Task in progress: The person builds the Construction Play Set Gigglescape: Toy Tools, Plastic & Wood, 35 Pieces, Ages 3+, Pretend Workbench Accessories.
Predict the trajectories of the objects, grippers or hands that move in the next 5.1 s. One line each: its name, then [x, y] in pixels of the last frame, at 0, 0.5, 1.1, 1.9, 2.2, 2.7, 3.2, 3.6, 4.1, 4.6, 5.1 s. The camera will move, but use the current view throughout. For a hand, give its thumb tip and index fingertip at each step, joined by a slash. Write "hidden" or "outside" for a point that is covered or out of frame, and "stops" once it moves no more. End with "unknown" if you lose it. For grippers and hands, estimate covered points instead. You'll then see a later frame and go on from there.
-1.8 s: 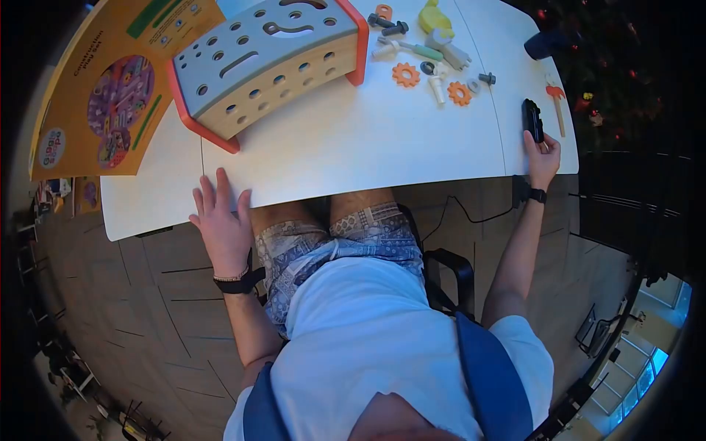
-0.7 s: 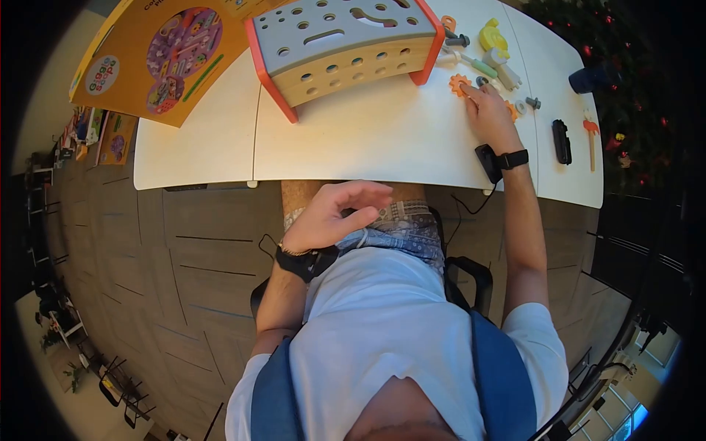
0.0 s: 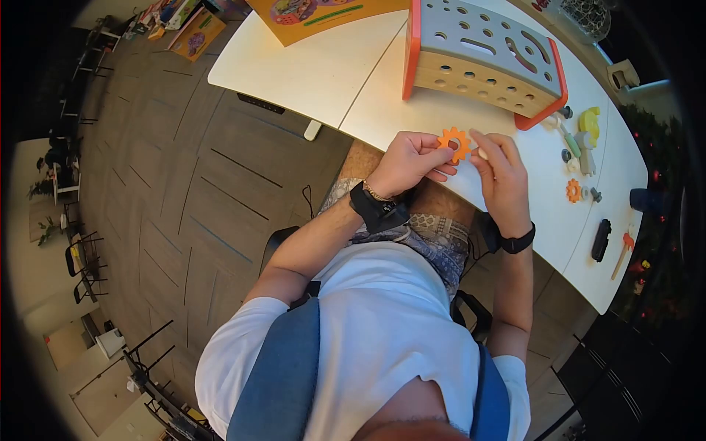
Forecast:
wooden toy workbench with red ends: [483, 57] [483, 57] [483, 57] [489, 51] [489, 52] [488, 59] [489, 55] [488, 62] [485, 57] [480, 57] [451, 54]
orange toy gear: [453, 144] [452, 151] [473, 104] [469, 74] [472, 74] [471, 74] [472, 74] [470, 75] hidden hidden hidden
white toy bolt: [481, 153] [464, 163] [467, 99] [463, 83] [465, 83] [465, 82] [464, 84] [463, 84] hidden hidden hidden
left hand: [450, 150]/[455, 149] [455, 167]/[464, 148] [448, 110]/[460, 48] [450, 87]/[467, 41] [453, 80]/[466, 41] [458, 78]/[463, 40] [469, 86]/[468, 41] [469, 90]/[470, 39] [485, 95]/[510, 52] [475, 78]/[511, 55] [438, 87]/[476, 52]
right hand: [468, 161]/[467, 140] [457, 162]/[460, 146] [471, 114]/[479, 97] [468, 89]/[495, 43] [473, 88]/[493, 41] [474, 91]/[489, 45] [474, 87]/[494, 44] [477, 84]/[498, 42] [582, 145]/[588, 143] [565, 156]/[571, 150] [561, 156]/[567, 151]

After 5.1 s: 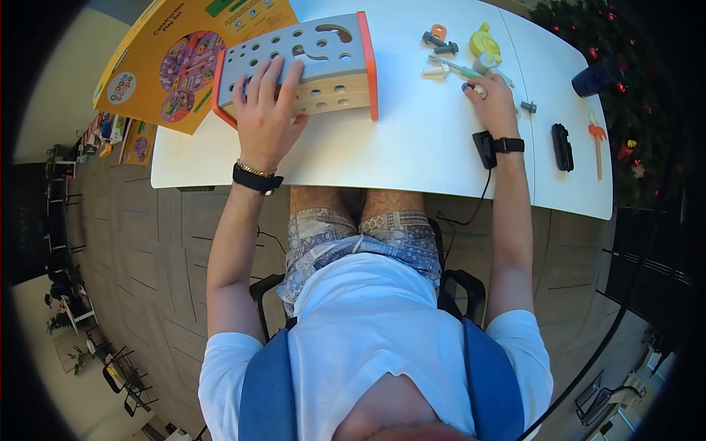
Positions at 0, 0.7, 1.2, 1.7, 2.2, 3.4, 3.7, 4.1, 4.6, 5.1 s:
wooden toy workbench with red ends: [298, 73] [300, 74] [300, 74] [300, 74] [300, 74] [300, 74] [300, 74] [301, 69] [303, 63] [288, 38]
grey toy bolt: [528, 107] [528, 107] [528, 107] [528, 107] hidden [376, 120] [320, 103] [315, 99] hidden hidden
dark grey toy nut: [467, 87] [475, 70] hidden hidden hidden [394, 130] [340, 119] [334, 109] [364, 142] [392, 176]
white toy bolt: [436, 73] [436, 73] [436, 73] [421, 89] [450, 82] stops
left hand: [299, 108]/[298, 63] [368, 184]/[362, 164] [364, 181]/[359, 167] [364, 182]/[360, 168] [362, 181]/[358, 168] [363, 184]/[357, 169] [310, 149]/[293, 101] [303, 119]/[286, 62] [328, 84]/[332, 49] [292, 55]/[282, 10]
right hand: [468, 92]/[472, 83] [474, 76]/[482, 69] [514, 93]/[511, 88] [423, 96]/[439, 89] [488, 78]/[499, 83] [371, 124]/[386, 122] [317, 123]/[337, 108] [311, 109]/[336, 103] [382, 137]/[377, 143] [389, 183]/[391, 162]

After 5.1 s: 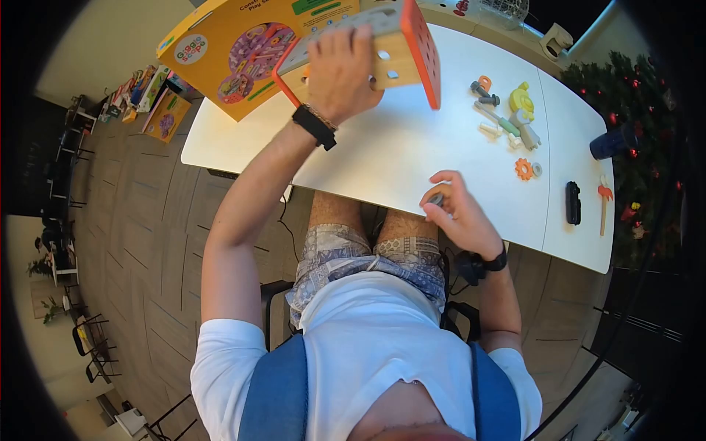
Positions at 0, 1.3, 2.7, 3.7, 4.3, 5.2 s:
wooden toy workbench with red ends: [362, 57] [433, 178] [442, 182] [349, 103] [383, 118] [375, 109]
orange toy gear: hidden [378, 191] [365, 207] [264, 133] [336, 143] [360, 131]
white toy bolt: hidden [388, 188] hidden hidden [344, 153] [352, 147]
left hand: [367, 74]/[374, 31] [400, 133]/[402, 125] [405, 141]/[404, 129] [364, 130]/[356, 94] [404, 147]/[427, 127] [328, 122]/[307, 101]
right hand: [428, 207]/[432, 189] [404, 152]/[401, 140] [399, 147]/[397, 156] [506, 107]/[455, 107] [464, 128]/[446, 112] [449, 107]/[446, 92]

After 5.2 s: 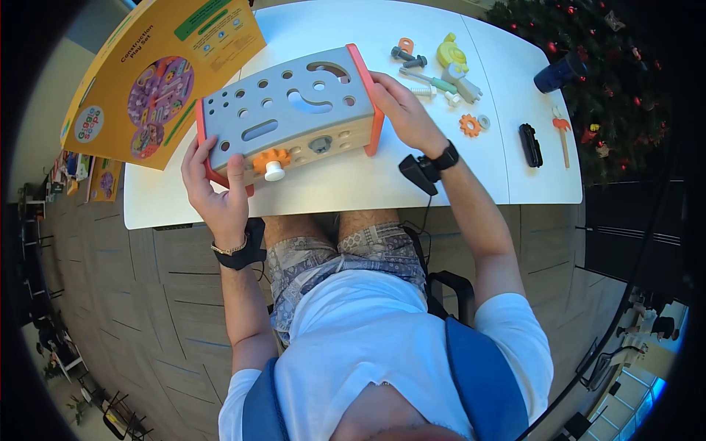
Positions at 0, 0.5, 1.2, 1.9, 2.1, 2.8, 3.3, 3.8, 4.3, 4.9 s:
white toy bolt: [452, 99] [452, 99] [375, 86] [350, 96] [347, 96] [346, 94] [344, 95] [340, 95] stops
toy screwdriver with green handle: [432, 80] [432, 80] [432, 80] [432, 80] [432, 80] [432, 80] [432, 80] [427, 78] [375, 38] [312, 64]
left hand: [240, 152]/[212, 138] [244, 157]/[214, 143] [317, 130]/[305, 99] [341, 93]/[336, 83] [341, 94]/[338, 82] [347, 97]/[339, 83] [351, 102]/[338, 83] [336, 98]/[339, 76] [354, 105]/[338, 81] [355, 105]/[339, 86]
right hand: [369, 89]/[362, 71] [450, 108]/[451, 93] [387, 98]/[381, 68] [352, 102]/[346, 79] [354, 103]/[338, 69] [471, 77]/[481, 72] [461, 81]/[471, 74] [442, 86]/[446, 77] [439, 21]/outside [390, 22]/[369, 10]

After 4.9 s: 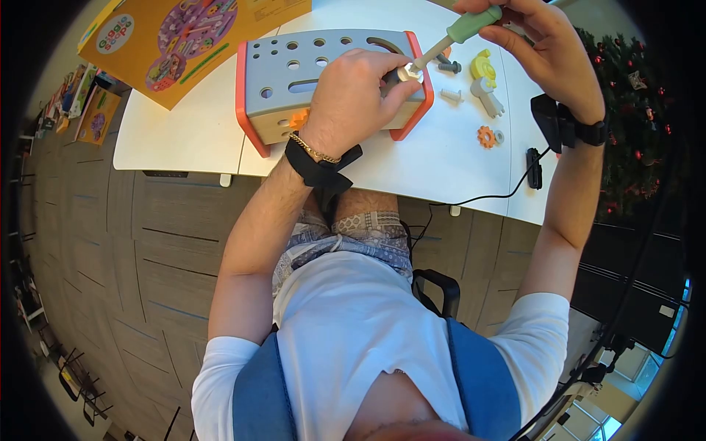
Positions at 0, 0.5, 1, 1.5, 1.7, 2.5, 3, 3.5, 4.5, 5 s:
toy screwdriver with green handle: [453, 35] [435, 29] [405, 35] [423, 28] [392, 25] [399, 29] [408, 30] [406, 39] [419, 48] [443, 52]
left hand: [416, 87]/[405, 65] [416, 88]/[407, 66] [414, 90]/[406, 66] [413, 89]/[404, 66] [413, 89]/[404, 67] [413, 89]/[406, 68] [411, 90]/[404, 68] [409, 88]/[405, 71] [408, 90]/[405, 71] [348, 91]/[327, 53]
right hand: [487, 29]/[476, 13] [453, 43]/[464, 12] [463, 36]/[469, 19] [455, 24]/[456, 3] [448, 39]/[441, 11] [450, 50]/[455, 29] [448, 41]/[442, 8] [457, 40]/[438, 6] [439, 40]/[454, 29] [443, 35]/[465, 30]

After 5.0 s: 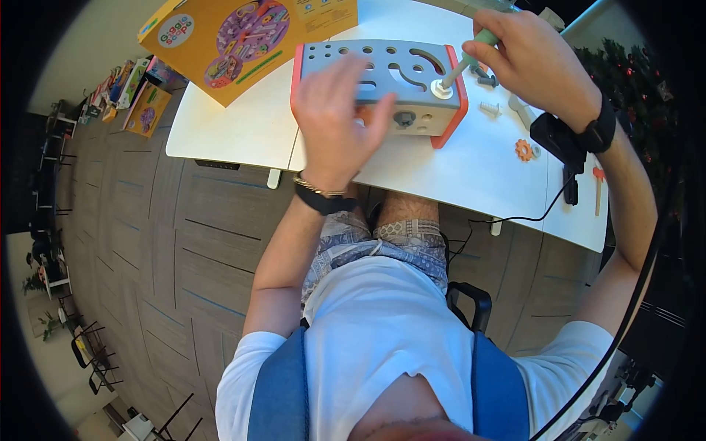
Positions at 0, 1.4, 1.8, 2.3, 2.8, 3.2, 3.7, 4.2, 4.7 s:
wooden toy workbench with red ends: [378, 88] [378, 89] [378, 88] [378, 88] [382, 90] [393, 94] [392, 95] [392, 93] hidden
toy screwdriver with green handle: [469, 58] [494, 129] [500, 127] [501, 127] [501, 127] [501, 127] [501, 127] [501, 127] hidden
grey toy wrench: [521, 111] [521, 111] [521, 111] [523, 105] [562, 106] [555, 100] [532, 111] stops
yellow toy tape measure: [518, 83] [518, 83] [518, 83] [518, 83] [538, 72] [554, 68] [542, 98] stops
left hand: [391, 96]/[373, 61] [324, 90]/[295, 66] [325, 90]/[295, 67] [325, 91]/[294, 66] [329, 93]/[298, 68] [341, 102]/[306, 74] [341, 103]/[305, 76] [339, 96]/[306, 69] unknown
right hand: [471, 45]/[490, 40] [500, 139]/[508, 134] [508, 137]/[517, 134] [522, 114]/[533, 104] [567, 103]/[553, 95] [572, 103]/[552, 89] [540, 102]/[535, 105] [504, 90]/[509, 71] [473, 67]/[477, 63]

